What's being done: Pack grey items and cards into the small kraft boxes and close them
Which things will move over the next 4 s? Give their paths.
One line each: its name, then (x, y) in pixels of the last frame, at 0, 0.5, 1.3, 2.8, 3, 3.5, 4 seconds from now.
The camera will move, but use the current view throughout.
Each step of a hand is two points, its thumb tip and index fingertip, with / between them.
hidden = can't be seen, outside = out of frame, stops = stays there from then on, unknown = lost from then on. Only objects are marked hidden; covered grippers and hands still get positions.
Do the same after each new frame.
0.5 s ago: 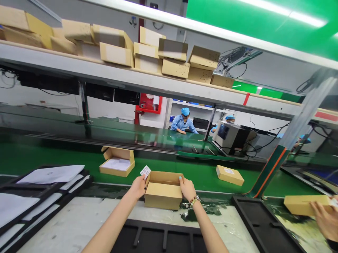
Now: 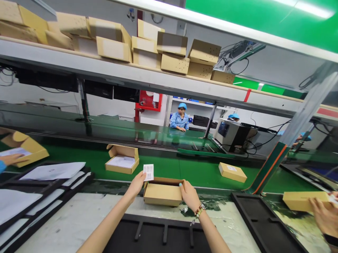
small kraft box: (163, 193) (164, 194) (164, 190) (164, 190) (163, 191) (163, 195) (165, 212)
white barcode card: (148, 172) (148, 169) (147, 165) (151, 169) (152, 178) (149, 183) (156, 210)
right hand: (181, 186)/(180, 185) (176, 201)/(178, 185) (182, 180)/(177, 179) (182, 179)/(178, 178) (181, 182)/(176, 179) (181, 198)/(178, 198) (179, 228)/(171, 222)

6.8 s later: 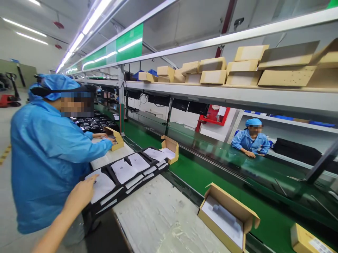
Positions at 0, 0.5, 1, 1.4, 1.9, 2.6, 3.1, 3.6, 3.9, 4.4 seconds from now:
small kraft box: (226, 219) (224, 213) (234, 238) (234, 238) (234, 238) (234, 228) (231, 241) (229, 237) (232, 243) outside
grey item in translucent bag: (100, 185) (133, 205) (178, 232) outside outside (230, 232) (225, 235) (225, 236) (233, 243) hidden

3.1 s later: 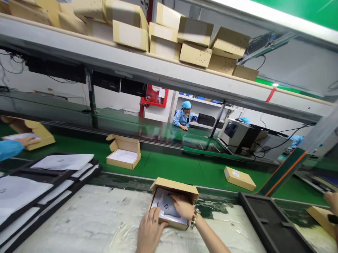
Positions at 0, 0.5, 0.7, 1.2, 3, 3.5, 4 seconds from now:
small kraft box: (173, 204) (171, 203) (172, 209) (170, 220) (156, 220) (168, 214) (188, 203)
left hand: (161, 219)/(160, 208) (167, 223)/(166, 216) (151, 208)/(142, 196) (145, 237)/(153, 212) unknown
right hand: (174, 199)/(168, 197) (174, 200)/(169, 199) (195, 210)/(198, 201) (193, 237)/(187, 211) unknown

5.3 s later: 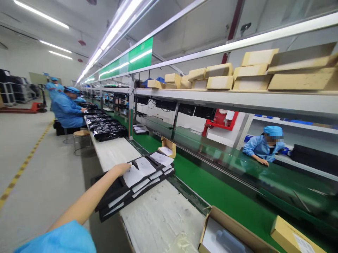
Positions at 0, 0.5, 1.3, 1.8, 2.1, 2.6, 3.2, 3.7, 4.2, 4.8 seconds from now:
small kraft box: (232, 236) (232, 236) (232, 236) (232, 236) (232, 236) (232, 236) (232, 236) (234, 249) (233, 248) (231, 251)
grey item in translucent bag: (132, 175) (136, 173) outside outside outside outside outside (228, 247) (228, 245) hidden
left hand: (138, 164)/(136, 163) (136, 165)/(137, 162) outside outside outside outside (214, 248)/(208, 235) outside/(214, 237) (213, 252)/(209, 237) (207, 238)/(218, 228)

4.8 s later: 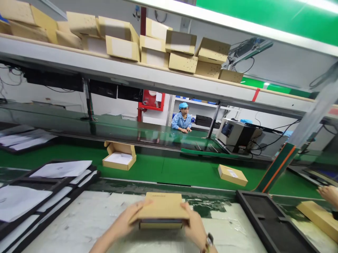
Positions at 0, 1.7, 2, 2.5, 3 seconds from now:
small kraft box: (161, 210) (157, 221) hidden hidden hidden
small kraft box: (119, 156) (119, 156) (119, 156) (119, 156) (144, 157)
white barcode card: outside outside outside (125, 226) hidden
left hand: (141, 218)/(150, 202) (8, 230)/(12, 225) outside (109, 225)/(110, 213) (149, 170)/(149, 170)

